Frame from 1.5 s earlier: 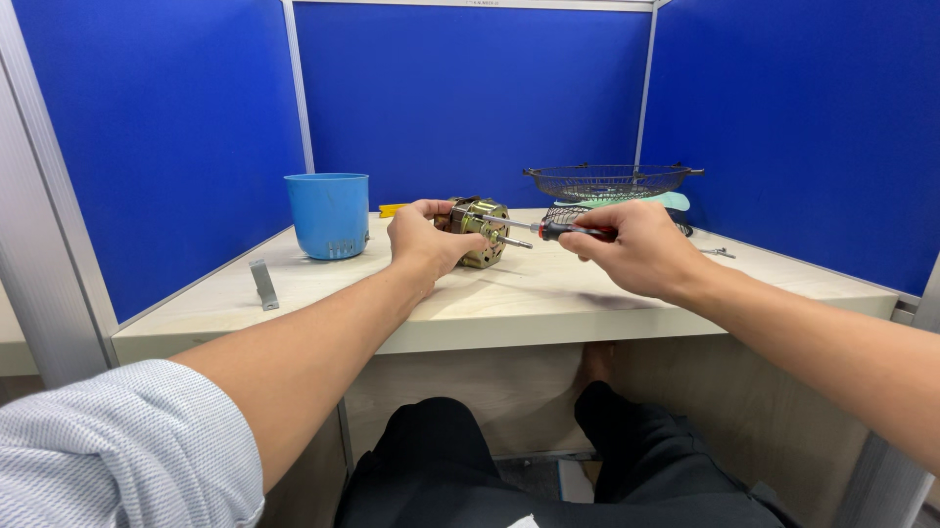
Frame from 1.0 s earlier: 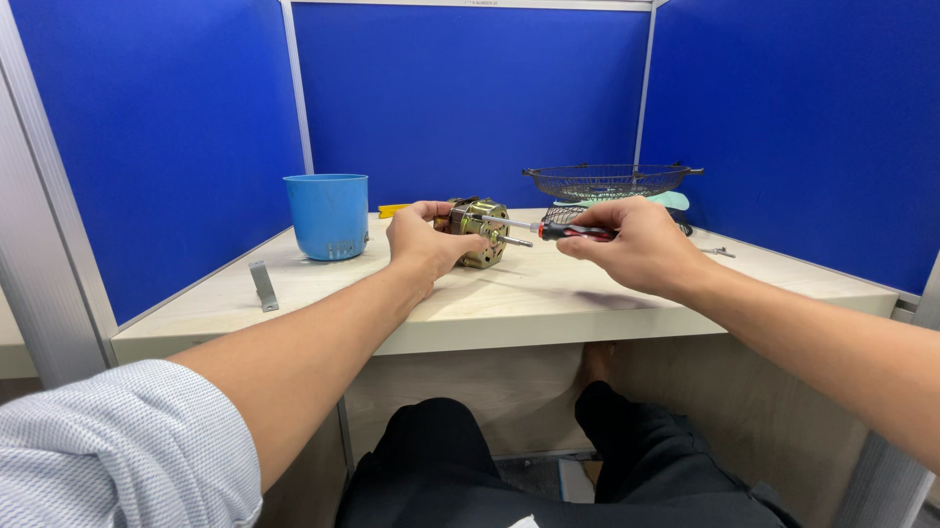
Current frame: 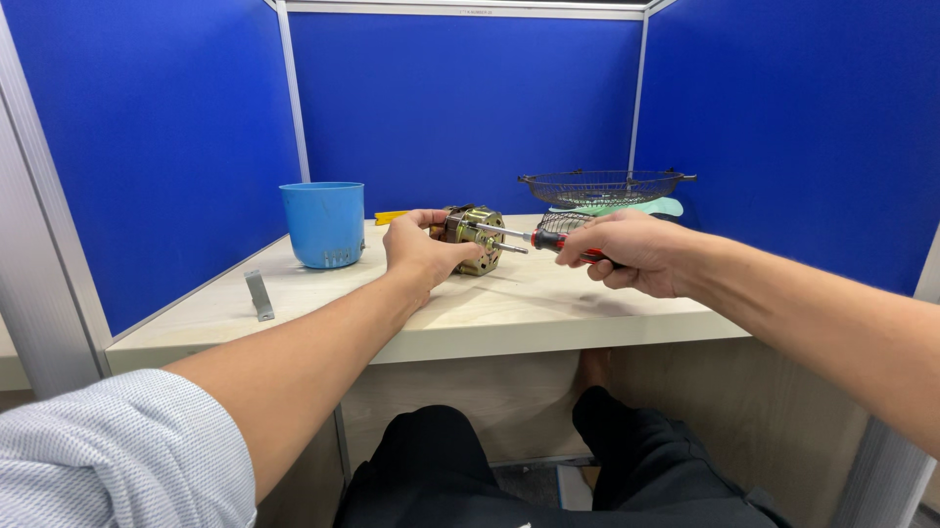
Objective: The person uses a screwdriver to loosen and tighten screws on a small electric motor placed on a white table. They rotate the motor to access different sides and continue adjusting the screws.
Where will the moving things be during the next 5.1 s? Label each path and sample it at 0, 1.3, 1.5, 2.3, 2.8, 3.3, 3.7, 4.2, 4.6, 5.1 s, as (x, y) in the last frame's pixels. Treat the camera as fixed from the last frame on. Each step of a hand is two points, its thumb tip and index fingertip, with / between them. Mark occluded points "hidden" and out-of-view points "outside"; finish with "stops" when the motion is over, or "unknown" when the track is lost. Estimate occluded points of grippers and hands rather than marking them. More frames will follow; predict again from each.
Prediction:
left hand: (481, 251)/(449, 221) (483, 251)/(451, 221) (484, 252)/(452, 223) (484, 240)/(449, 221) (441, 213)/(443, 217) (447, 217)/(446, 218) stops

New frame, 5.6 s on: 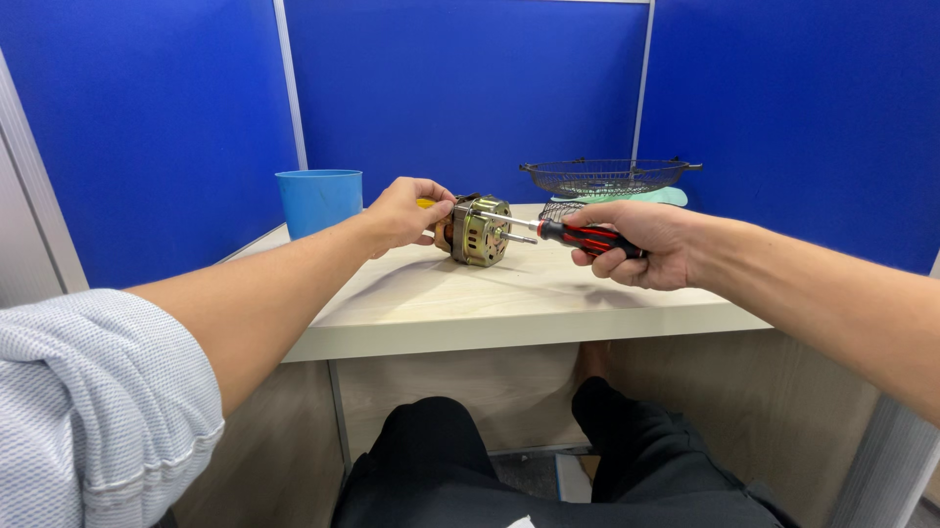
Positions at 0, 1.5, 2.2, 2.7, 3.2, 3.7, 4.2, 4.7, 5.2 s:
right hand: (568, 222)/(569, 245) (568, 231)/(577, 220) (572, 224)/(579, 248) (573, 229)/(586, 225) (572, 242)/(578, 245) (576, 231)/(589, 241) (579, 252)/(579, 233) (573, 246)/(581, 247) (569, 215)/(579, 233)

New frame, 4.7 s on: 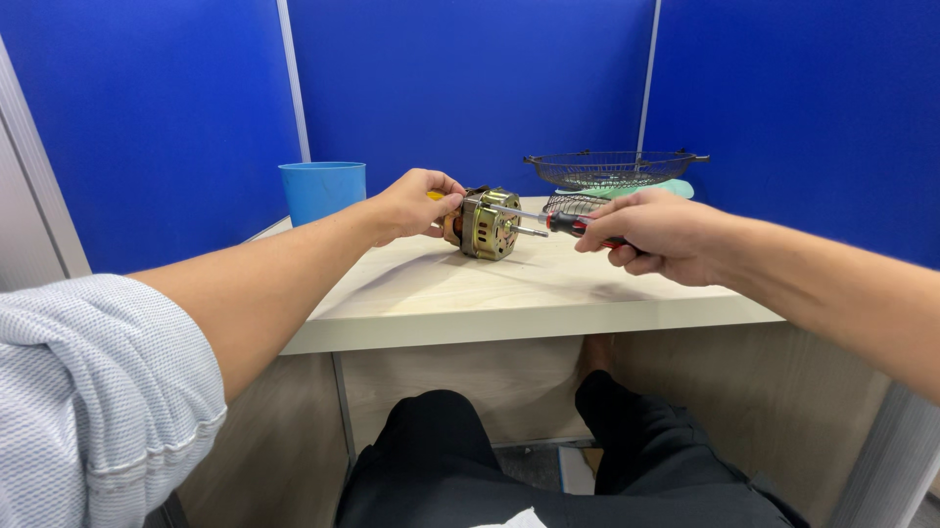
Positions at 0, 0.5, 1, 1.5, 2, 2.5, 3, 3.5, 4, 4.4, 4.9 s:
right hand: (579, 238)/(587, 239) (575, 206)/(585, 226) (586, 209)/(583, 225) (582, 226)/(587, 208) (573, 240)/(590, 238) (590, 210)/(590, 233) (585, 224)/(584, 211) (582, 219)/(594, 227) (582, 235)/(591, 238) (590, 214)/(587, 243) (594, 224)/(602, 219)

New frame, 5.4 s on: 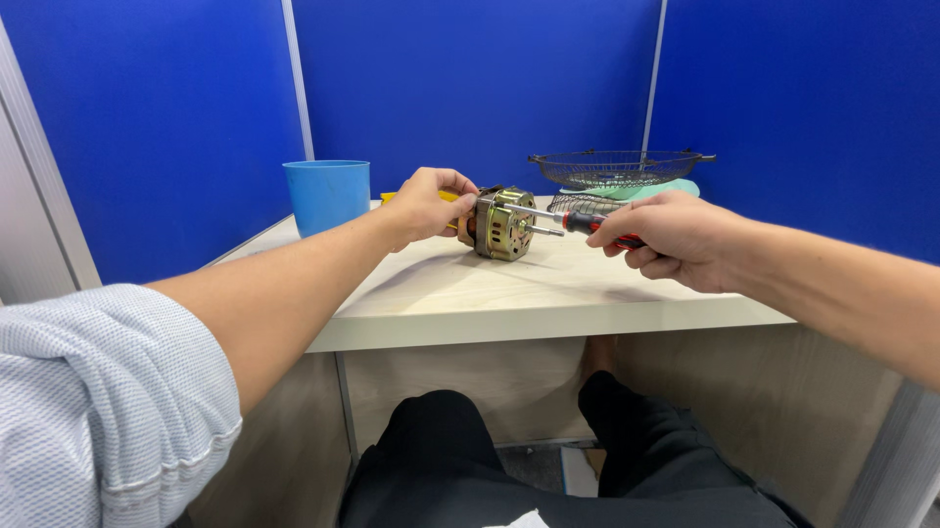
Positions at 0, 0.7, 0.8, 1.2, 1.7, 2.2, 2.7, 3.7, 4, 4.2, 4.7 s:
screwdriver with red and black handle: (577, 221) (575, 222) (576, 219) (576, 222) (581, 216) (580, 216) (578, 222) (601, 220) (620, 194) (622, 196) (654, 195)
left hand: (475, 199)/(476, 202) (474, 201)/(475, 204) (475, 200)/(477, 202) (473, 198)/(474, 203) (478, 199)/(478, 203) (477, 198)/(479, 203) (479, 194)/(480, 196) (481, 185)/(471, 197) (515, 242)/(466, 188) (512, 244)/(463, 187) (497, 217)/(450, 167)
right hand: (591, 236)/(601, 239) (597, 211)/(606, 230) (592, 226)/(600, 234) (593, 206)/(596, 238) (591, 219)/(601, 220) (589, 224)/(601, 224) (582, 224)/(591, 246) (594, 235)/(614, 253) (612, 199)/(619, 222) (618, 199)/(618, 221) (650, 200)/(649, 222)

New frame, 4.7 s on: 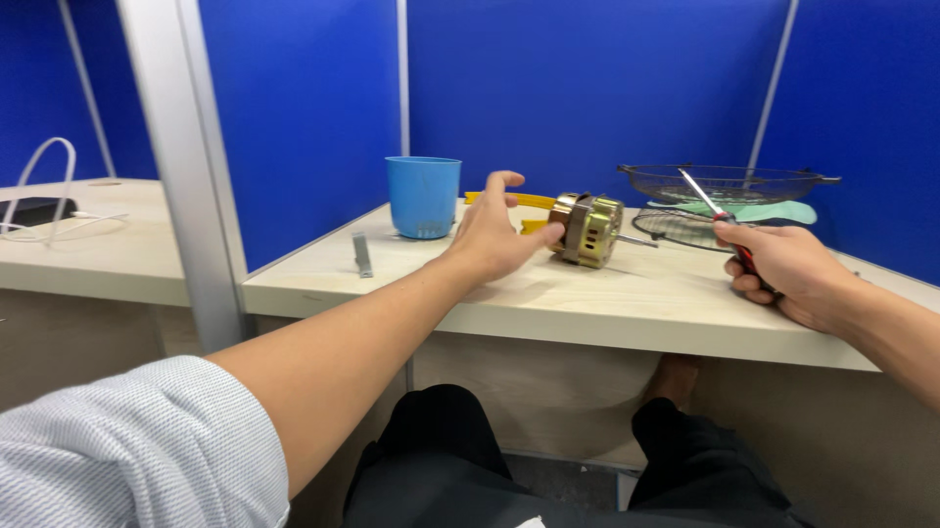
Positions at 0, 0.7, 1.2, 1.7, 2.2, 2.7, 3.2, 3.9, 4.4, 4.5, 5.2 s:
screwdriver with red and black handle: (726, 221) (700, 228) (688, 233) (666, 208) (654, 208) (660, 204) (670, 200) (674, 199) stops
left hand: (559, 232)/(515, 180) (546, 274)/(514, 222) (547, 271)/(511, 219) (569, 237)/(536, 224) (567, 233)/(541, 230) (567, 234)/(543, 232) (568, 234)/(542, 230) (570, 232)/(542, 228) (542, 204)/(544, 226) (546, 205)/(545, 226) (600, 236)/(551, 221)
right hand: (721, 226)/(717, 249) (691, 247)/(697, 258) (677, 250)/(687, 264) (622, 232)/(641, 242) (618, 237)/(638, 243) (618, 239)/(648, 236) (625, 253)/(657, 234) (627, 250)/(661, 236) (629, 248)/(665, 237) (630, 248)/(666, 237) (627, 245)/(659, 231)

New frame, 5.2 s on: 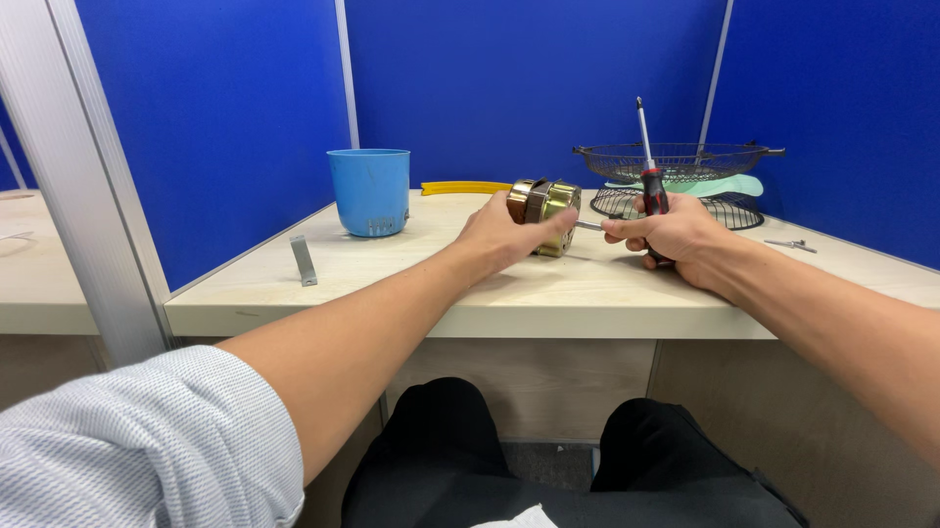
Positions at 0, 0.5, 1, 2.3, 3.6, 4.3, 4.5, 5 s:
screwdriver with red and black handle: (652, 182) (647, 190) (666, 221) (705, 242) stops
left hand: (575, 218)/(525, 204) (560, 243)/(500, 207) (543, 240)/(493, 205) (552, 242)/(497, 209) (550, 237)/(494, 204) (518, 172)/(475, 194) (500, 176)/(469, 196) (436, 168)/(324, 101)
right hand: (603, 226)/(635, 211) (624, 206)/(631, 222) (681, 240)/(683, 230) (583, 239)/(593, 242) (575, 240)/(586, 239) (574, 243)/(592, 244) (562, 241)/(589, 227) (545, 242)/(595, 189)

